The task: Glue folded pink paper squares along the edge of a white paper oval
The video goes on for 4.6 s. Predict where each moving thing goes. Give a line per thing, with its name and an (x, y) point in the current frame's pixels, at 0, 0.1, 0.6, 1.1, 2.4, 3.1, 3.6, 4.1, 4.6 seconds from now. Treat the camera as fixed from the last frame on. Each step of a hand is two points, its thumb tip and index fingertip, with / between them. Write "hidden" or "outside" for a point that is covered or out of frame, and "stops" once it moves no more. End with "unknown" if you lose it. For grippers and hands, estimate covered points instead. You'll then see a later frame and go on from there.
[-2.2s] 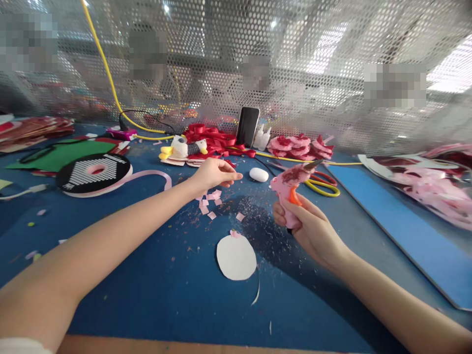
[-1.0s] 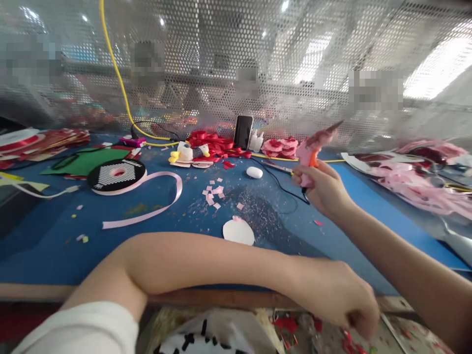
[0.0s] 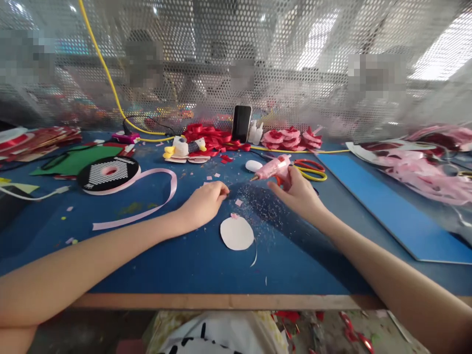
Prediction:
pink hot glue gun: (275, 167) (271, 172) (262, 181) (261, 181) (268, 177) (264, 176) stops
left hand: (225, 197)/(228, 199) (224, 195)/(231, 195) (232, 198)/(238, 198) (235, 201)/(237, 199) (235, 201)/(239, 199) (234, 201)/(236, 199) (235, 200)/(239, 201) (234, 200)/(236, 202) (235, 196)/(238, 199)
right hand: (269, 183)/(281, 179) (268, 187)/(279, 185) (266, 193)/(272, 191) (267, 192)/(270, 190) (273, 185)/(279, 169) (253, 201)/(241, 202) (253, 202)/(242, 202) (245, 202)/(242, 202) (246, 198)/(245, 200)

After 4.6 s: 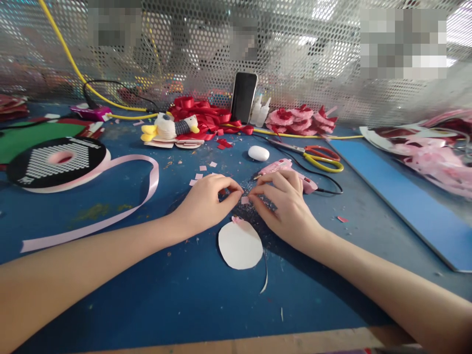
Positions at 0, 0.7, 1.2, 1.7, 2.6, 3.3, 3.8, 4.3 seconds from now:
left hand: (238, 194)/(241, 197) (246, 194)/(242, 201) (246, 194)/(242, 202) (244, 200)/(248, 199) (242, 202)/(242, 206) (249, 200)/(252, 204) (250, 207)/(246, 209) (251, 208)/(248, 212)
right hand: (253, 197)/(251, 199) (255, 195)/(251, 195) (251, 198)/(251, 199) (259, 195)/(257, 197) (253, 202)/(254, 204) (261, 200)/(258, 200) (258, 204)/(252, 204) (254, 207)/(252, 211)

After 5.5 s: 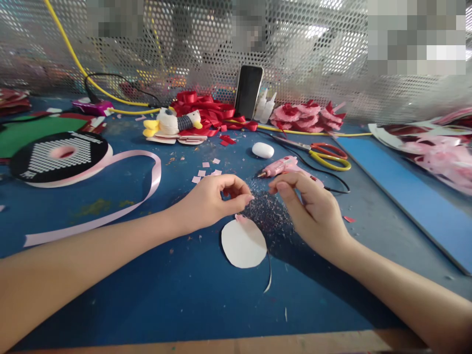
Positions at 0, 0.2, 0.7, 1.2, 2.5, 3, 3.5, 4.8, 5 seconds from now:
white paper oval: (244, 243) (244, 243) (265, 217) (262, 219) (263, 223) stops
small pink paper square: (251, 198) (252, 195) (248, 186) hidden hidden (257, 212) (256, 211) hidden hidden
left hand: (253, 198)/(248, 201) (252, 196)/(249, 200) (250, 184)/(247, 194) (256, 224)/(257, 226) (255, 216)/(253, 220) (252, 209)/(254, 214) (254, 208)/(252, 214) (257, 218)/(257, 216) (257, 217)/(259, 215)
right hand: (280, 187)/(272, 189) (257, 205)/(252, 194) (282, 182)/(279, 189) (279, 181)/(276, 186) (294, 171)/(298, 179) (266, 223)/(260, 210) (320, 159)/(323, 175) (251, 149)/(247, 155) (250, 152)/(261, 160)

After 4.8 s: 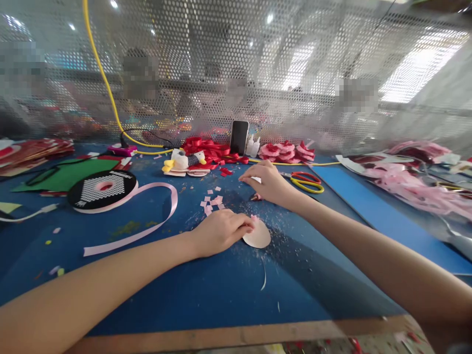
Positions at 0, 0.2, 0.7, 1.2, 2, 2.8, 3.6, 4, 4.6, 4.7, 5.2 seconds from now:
pink hot glue gun: (263, 197) (263, 197) (263, 197) (263, 197) (272, 199) (270, 199) (271, 198) (282, 198) (276, 193) stops
left hand: (251, 230)/(251, 230) (251, 229)/(252, 228) (248, 214)/(247, 218) (239, 203)/(237, 213) (242, 216)/(240, 229) (244, 224)/(241, 234) (243, 225)/(242, 232) (244, 225)/(243, 230) (252, 220)/(251, 232) (253, 221)/(253, 233) (253, 225)/(254, 230)
right hand: (243, 180)/(240, 184) (242, 182)/(251, 188) (266, 220)/(257, 210) (272, 200)/(281, 197) (277, 209)/(288, 206) (276, 208)/(287, 206) (279, 204)/(289, 206) (285, 199)/(283, 194) (271, 209)/(269, 200) (262, 224)/(259, 216) (261, 220)/(261, 223)

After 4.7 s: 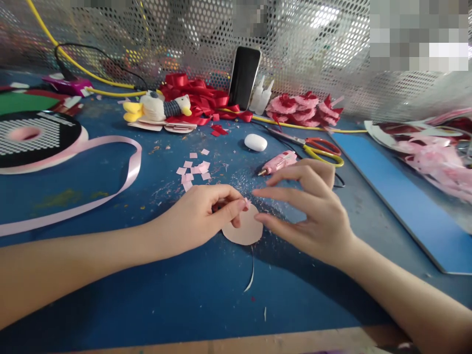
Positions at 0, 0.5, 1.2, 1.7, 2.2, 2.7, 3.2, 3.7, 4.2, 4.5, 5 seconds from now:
white paper oval: (242, 223) (242, 223) (242, 223) (242, 223) (242, 223) (242, 223) (242, 223) (242, 223) (242, 245) (248, 224) (247, 224)
small pink paper square: (246, 205) (249, 204) (247, 203) (246, 203) (247, 204) (246, 202) (249, 202) (249, 202) (239, 218) (250, 203) (250, 203)
left hand: (246, 202)/(244, 216) (247, 207)/(247, 213) (241, 223)/(242, 219) (239, 222)/(242, 218) (242, 223)/(242, 219) (240, 224)/(240, 220) (241, 225)/(238, 220) (231, 189)/(227, 191) (200, 175)/(200, 175) (203, 191)/(196, 193) (195, 190)/(191, 198)
right hand: (260, 206)/(258, 195) (260, 200)/(259, 204) (256, 200)/(253, 204) (257, 200)/(253, 204) (254, 202)/(254, 203) (255, 201)/(253, 206) (262, 200)/(258, 207) (263, 201)/(260, 208) (259, 207)/(256, 216) (285, 181)/(276, 189) (276, 189)/(271, 205)

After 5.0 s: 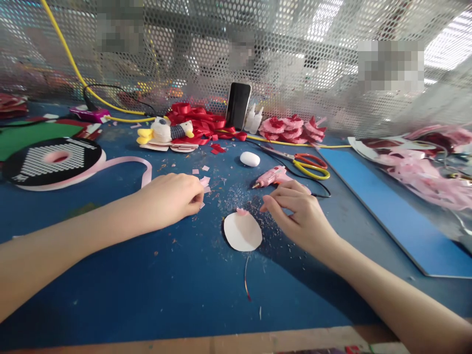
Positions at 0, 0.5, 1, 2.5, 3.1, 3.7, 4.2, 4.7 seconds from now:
pink hot glue gun: (275, 176) (275, 176) (275, 176) (275, 176) (275, 176) (275, 176) (275, 176) (265, 185)
white paper oval: (243, 231) (228, 234) (227, 234) (227, 233) (227, 233) (224, 271) stops
small pink paper square: (244, 212) (240, 220) (240, 220) (240, 220) (240, 220) (236, 248) stops
small pink paper square: (201, 206) (201, 207) (201, 206) (198, 209) (199, 207) (211, 209) (230, 220) (230, 222)
left hand: (197, 202)/(194, 209) (200, 203)/(201, 207) (200, 202)/(202, 205) (199, 208)/(197, 212) (201, 205)/(200, 207) (213, 207)/(210, 211) (230, 212)/(232, 203) (227, 219)/(229, 191)
right hand: (266, 200)/(262, 214) (258, 216)/(246, 232) (252, 273)/(244, 277) outside (251, 251)/(248, 252) (265, 280)/(257, 274) (277, 187)/(288, 193) (266, 200)/(275, 195)

